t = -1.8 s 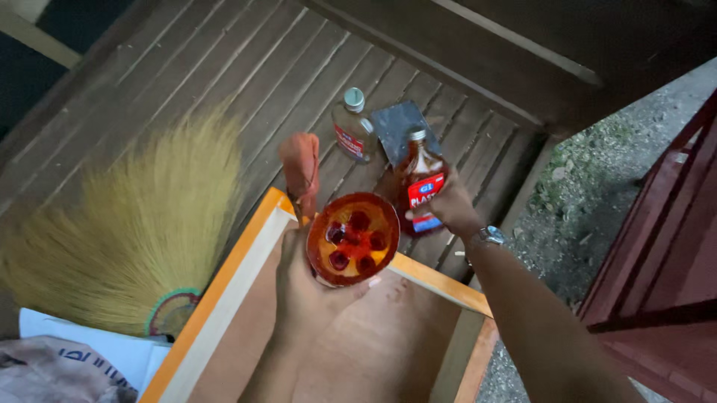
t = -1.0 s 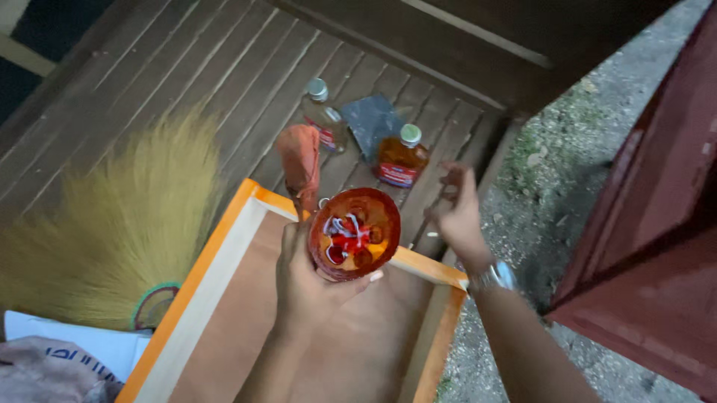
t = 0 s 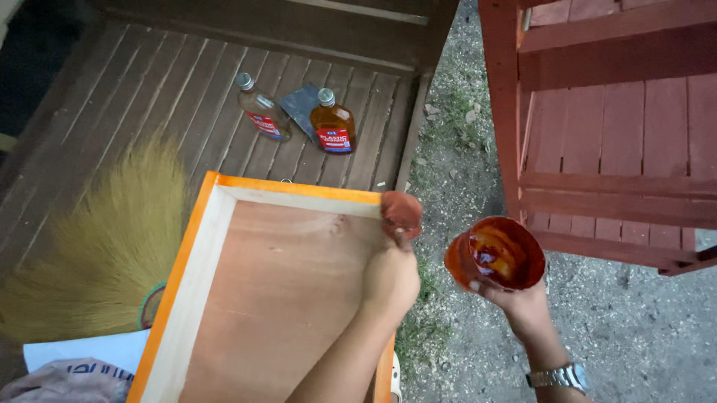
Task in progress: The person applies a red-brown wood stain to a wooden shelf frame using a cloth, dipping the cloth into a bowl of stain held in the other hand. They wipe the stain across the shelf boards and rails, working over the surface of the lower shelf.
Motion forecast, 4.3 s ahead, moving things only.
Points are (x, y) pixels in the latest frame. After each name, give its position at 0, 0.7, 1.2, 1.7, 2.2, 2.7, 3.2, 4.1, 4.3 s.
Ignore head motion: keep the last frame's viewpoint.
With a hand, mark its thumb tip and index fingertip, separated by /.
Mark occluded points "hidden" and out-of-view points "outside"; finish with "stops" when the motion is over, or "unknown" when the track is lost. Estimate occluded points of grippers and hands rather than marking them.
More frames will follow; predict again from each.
cut plastic bottle bowl of stain: (496, 256) (501, 285) (509, 274) (494, 280) (462, 264) (390, 303) (335, 369) outside outside
cloth-wrapped brush with orange handle: (400, 227) (408, 227) (352, 229) (261, 221) (249, 210) (241, 275) (212, 373) outside outside
left hand: (405, 258)/(395, 227) (404, 264)/(398, 228) (345, 262)/(341, 239) (266, 242)/(263, 228) (243, 216)/(247, 222) (235, 304)/(237, 290) (209, 402)/(209, 387) outside outside
right hand: (476, 287)/(495, 241) (479, 315)/(505, 269) (488, 304)/(507, 259) (471, 315)/(489, 264) (443, 303)/(456, 251) (377, 347)/(390, 285) outside/(339, 343) outside/(366, 402) outside

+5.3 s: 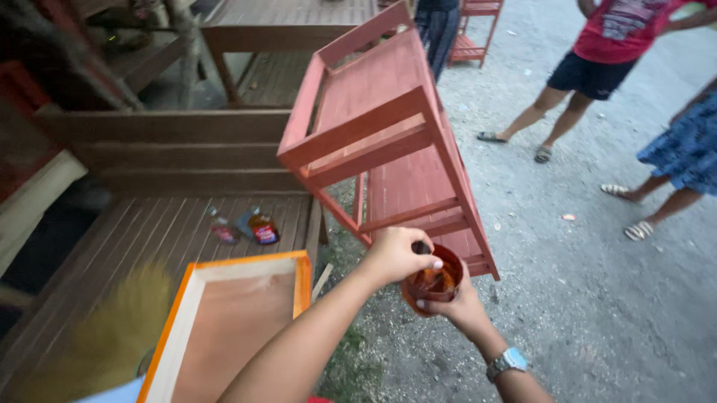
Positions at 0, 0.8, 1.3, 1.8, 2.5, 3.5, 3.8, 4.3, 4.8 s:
cut plastic bottle bowl of stain: (432, 280) (517, 237) (563, 218) (547, 193) (520, 158) (497, 154) (498, 148) (494, 153) (486, 163)
cloth-wrapped brush with orange handle: (427, 264) (519, 221) (569, 200) (560, 172) (525, 145) (518, 131) (526, 125) (511, 150) (495, 166)
left hand: (439, 264)/(429, 248) (530, 227)/(516, 215) (578, 205)/(569, 196) (560, 173)/(560, 167) (529, 149)/(524, 143) (523, 134)/(516, 131) (528, 126)/(524, 123) (509, 148)/(510, 151) (494, 164)/(492, 167)
right hand: (420, 304)/(440, 258) (510, 256)/(516, 220) (559, 235)/(560, 202) (550, 207)/(542, 176) (532, 168)/(506, 149) (513, 164)/(484, 145) (514, 158)/(485, 142) (509, 162)/(482, 144) (500, 171)/(474, 156)

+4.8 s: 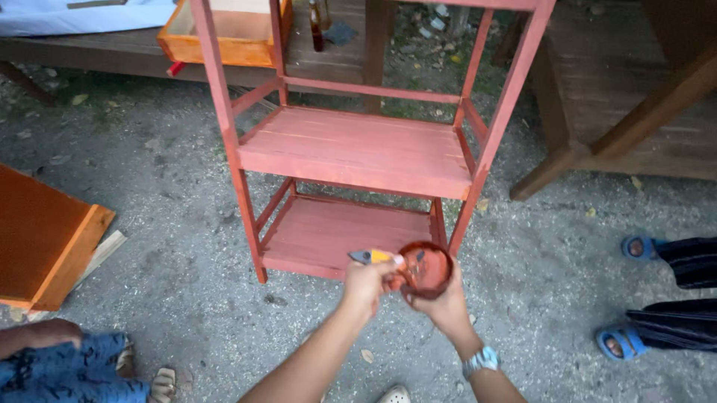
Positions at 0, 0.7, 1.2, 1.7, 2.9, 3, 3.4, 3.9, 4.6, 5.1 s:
cut plastic bottle bowl of stain: (423, 271) (423, 285) (429, 263) (461, 292) (422, 236) (423, 235) (420, 219) (411, 217) (432, 229) (439, 233)
cloth-wrapped brush with orange handle: (394, 263) (380, 264) (385, 215) (415, 209) (300, 186) (319, 201) (369, 212) (319, 205) (361, 208) (324, 201)
left hand: (396, 260)/(394, 259) (373, 259)/(371, 260) (374, 208)/(379, 212) (415, 197)/(413, 199) (311, 191)/(309, 191) (325, 200)/(324, 200) (382, 213)/(382, 213) (338, 202)/(337, 202) (380, 197)/(381, 200) (325, 191)/(324, 194)
right hand: (406, 294)/(442, 254) (411, 300)/(434, 267) (413, 275)/(444, 255) (438, 305)/(465, 293) (409, 251)/(426, 226) (411, 250)/(431, 223) (409, 234)/(426, 206) (400, 232)/(417, 206) (421, 243)/(437, 215) (427, 247)/(442, 221)

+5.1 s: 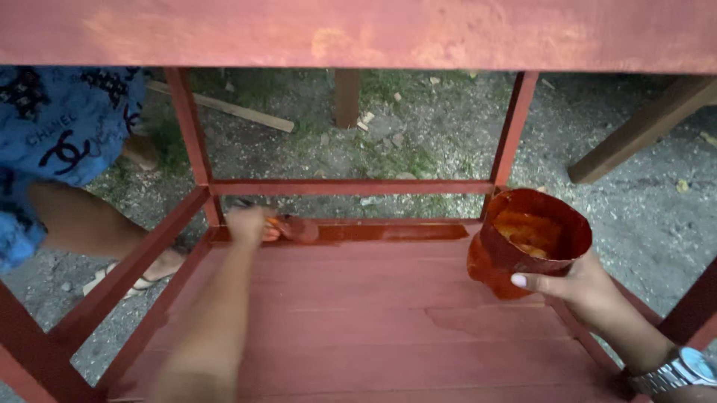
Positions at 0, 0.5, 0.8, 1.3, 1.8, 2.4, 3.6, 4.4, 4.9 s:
cut plastic bottle bowl of stain: (529, 243) (524, 241) (526, 243) (544, 254) (558, 299) (564, 327) (580, 354) (577, 350) (556, 284)
cloth-wrapped brush with orange handle: (277, 226) (342, 224) (233, 225) (301, 222) (459, 224) (414, 219) (470, 211) (473, 212) (402, 214)
left hand: (275, 207)/(274, 213) (337, 206)/(335, 212) (223, 203)/(224, 207) (294, 204)/(300, 207) (451, 204)/(447, 210) (412, 202)/(410, 208) (473, 195)/(462, 199) (472, 192)/(468, 200) (400, 194)/(397, 207)
right hand: (514, 276)/(522, 219) (511, 276)/(526, 214) (514, 277)/(524, 220) (532, 289)/(541, 233) (533, 325)/(568, 283) (539, 353)/(565, 316) (554, 387)/(591, 331) (549, 380)/(580, 335) (531, 314)/(562, 267)

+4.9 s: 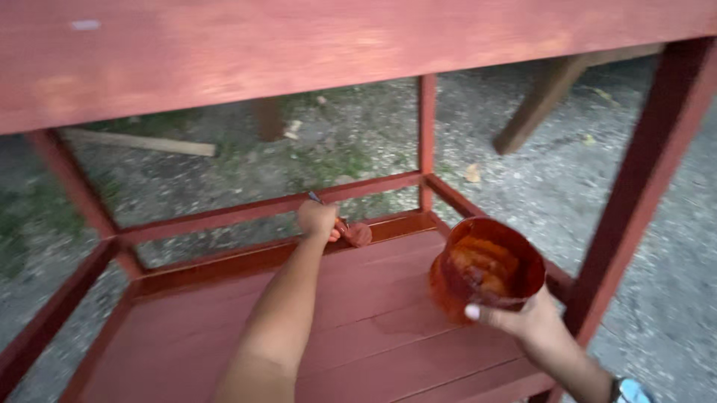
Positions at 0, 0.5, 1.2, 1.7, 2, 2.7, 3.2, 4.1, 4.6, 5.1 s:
cut plastic bottle bowl of stain: (487, 271) (428, 248) (415, 226) (431, 230) (452, 231) (440, 239) (443, 235) (489, 280) (480, 265) (482, 268)
cloth-wrapped brush with orange handle: (342, 224) (220, 251) (237, 261) (197, 270) (330, 229) (172, 258) (175, 262) (408, 211) (317, 223) (242, 245)
left hand: (336, 205)/(335, 218) (209, 229)/(212, 244) (272, 251)/(273, 250) (235, 256)/(235, 255) (346, 227)/(354, 225) (198, 247)/(198, 242) (194, 252)/(193, 245) (412, 212)/(418, 206) (321, 232)/(314, 226) (232, 234)/(230, 238)
right hand: (469, 306)/(491, 252) (417, 287)/(426, 230) (403, 262)/(413, 208) (421, 263)/(436, 208) (439, 265)/(450, 214) (429, 275)/(441, 224) (435, 272)/(445, 220) (475, 319)/(490, 263) (466, 301)/(477, 251) (466, 304)/(486, 254)

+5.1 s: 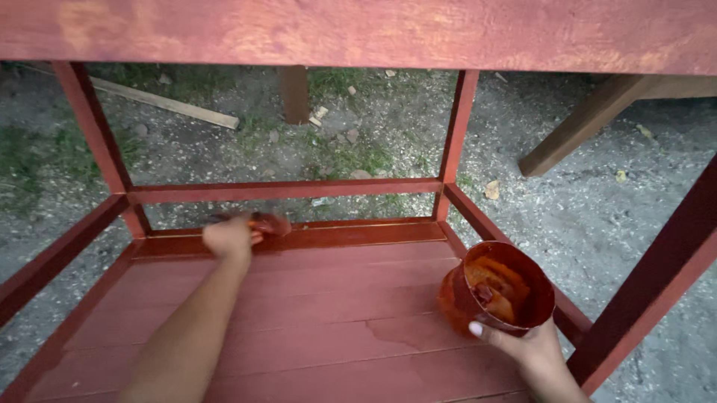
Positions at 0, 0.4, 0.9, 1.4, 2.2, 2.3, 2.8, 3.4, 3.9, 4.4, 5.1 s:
cut plastic bottle bowl of stain: (496, 290) (484, 282) (474, 279) (482, 284) (399, 290) (396, 283) (467, 299) (489, 298) (488, 269) (519, 322) (529, 324)
cloth-wrapped brush with orange handle: (254, 224) (348, 214) (403, 211) (409, 213) (213, 209) (234, 202) (442, 244) (490, 314) (361, 184) (302, 225) (411, 229)
left hand: (247, 211)/(244, 215) (345, 205)/(346, 209) (397, 194)/(394, 198) (402, 197)/(400, 201) (219, 196)/(213, 195) (237, 192)/(229, 193) (428, 240)/(427, 226) (481, 319)/(507, 326) (336, 165)/(342, 174) (297, 209)/(295, 212) (407, 206)/(408, 213)
right hand: (474, 324)/(502, 276) (460, 307)/(493, 263) (450, 305)/(497, 262) (456, 314)/(496, 269) (378, 329)/(424, 267) (372, 316)/(421, 261) (430, 320)/(507, 280) (439, 324)/(491, 272) (457, 289)/(520, 251) (485, 352)/(519, 303) (492, 351)/(537, 305)

